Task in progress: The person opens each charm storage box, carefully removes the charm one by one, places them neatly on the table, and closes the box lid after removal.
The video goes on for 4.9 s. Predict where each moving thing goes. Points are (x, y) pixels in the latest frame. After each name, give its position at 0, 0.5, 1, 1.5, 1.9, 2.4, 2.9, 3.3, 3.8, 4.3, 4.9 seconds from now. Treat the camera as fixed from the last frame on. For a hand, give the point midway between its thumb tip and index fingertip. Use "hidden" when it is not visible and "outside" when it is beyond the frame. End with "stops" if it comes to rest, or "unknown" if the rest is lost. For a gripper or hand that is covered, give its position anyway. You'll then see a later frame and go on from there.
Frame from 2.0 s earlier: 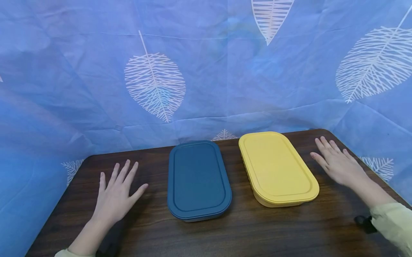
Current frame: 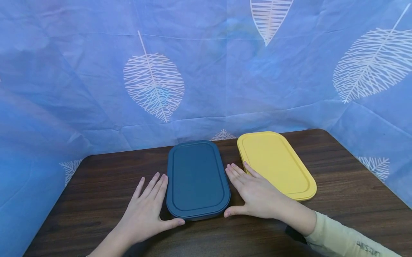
dark blue box lid: (198, 179) (198, 179) (198, 179) (199, 179) (197, 175) (190, 173) (180, 173) (171, 173) (159, 177) (141, 184) (128, 188)

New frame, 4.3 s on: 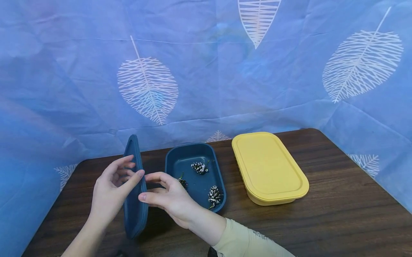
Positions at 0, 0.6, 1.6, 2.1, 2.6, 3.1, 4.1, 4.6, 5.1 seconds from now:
dark blue box lid: (135, 186) (122, 190) (101, 197) (98, 201) (96, 205) stops
left hand: (144, 164) (127, 165) (76, 184) (73, 192) (73, 201) (73, 205) (112, 176) (164, 171) (204, 172)
right hand: (148, 186) (129, 195) (131, 220) (129, 218) (125, 219) (124, 220) (142, 204) (201, 177) (234, 165)

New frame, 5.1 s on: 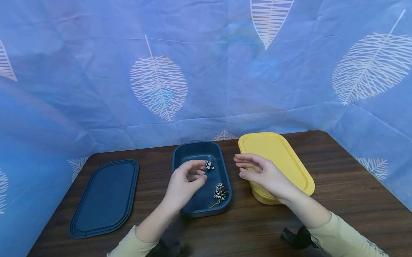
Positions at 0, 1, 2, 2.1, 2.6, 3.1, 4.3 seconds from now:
yellow box lid: (276, 165) (276, 165) (275, 165) (275, 166) (275, 165) (276, 162) (252, 158)
left hand: (211, 169) (263, 180) (264, 182) (264, 182) (264, 181) (264, 180) (235, 179)
right hand: (241, 163) (291, 152) (299, 157) (299, 157) (300, 155) (302, 152) (284, 147)

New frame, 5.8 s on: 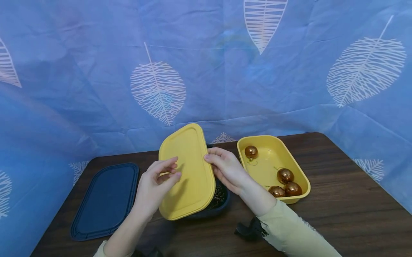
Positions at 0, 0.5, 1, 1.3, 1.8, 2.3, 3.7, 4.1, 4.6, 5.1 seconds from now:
yellow box lid: (187, 171) (165, 182) (156, 187) (149, 188) (140, 194) (140, 191) (147, 196) (150, 193) stops
left hand: (184, 166) (175, 160) (157, 148) (149, 147) (136, 151) (124, 153) (130, 177) (134, 177) stops
right hand: (207, 155) (179, 165) (161, 175) (152, 179) (141, 185) (145, 214) (160, 239) (162, 235) stops

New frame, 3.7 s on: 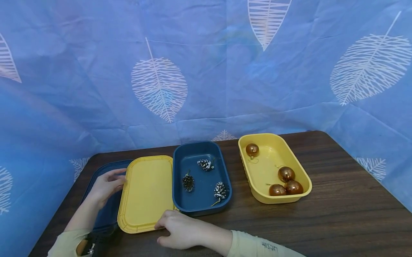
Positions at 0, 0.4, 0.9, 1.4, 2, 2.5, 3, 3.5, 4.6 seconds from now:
left hand: (131, 174) (135, 174) (137, 174) (136, 174) (131, 181) (130, 180) (149, 163) (175, 171) (187, 184)
right hand: (161, 236) (162, 232) (165, 230) (165, 231) (165, 232) (166, 232) (163, 232) (185, 192) (192, 183)

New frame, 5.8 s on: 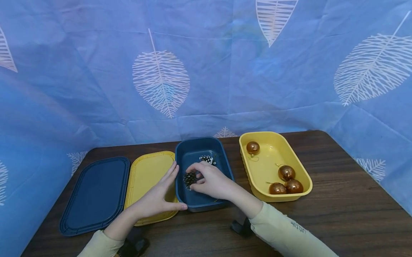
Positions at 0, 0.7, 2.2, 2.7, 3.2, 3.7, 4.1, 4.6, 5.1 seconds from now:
brown pine cone charm: (191, 179) (185, 224) (180, 238) stops
white-tipped pine cone charm: (224, 186) (224, 186) (224, 186) (224, 186) (224, 186) (221, 187) (218, 188) (214, 187) (204, 208)
right hand: (193, 180) (190, 225) (188, 236) (201, 213) (216, 182) (222, 182) (219, 191) (213, 187) (205, 207)

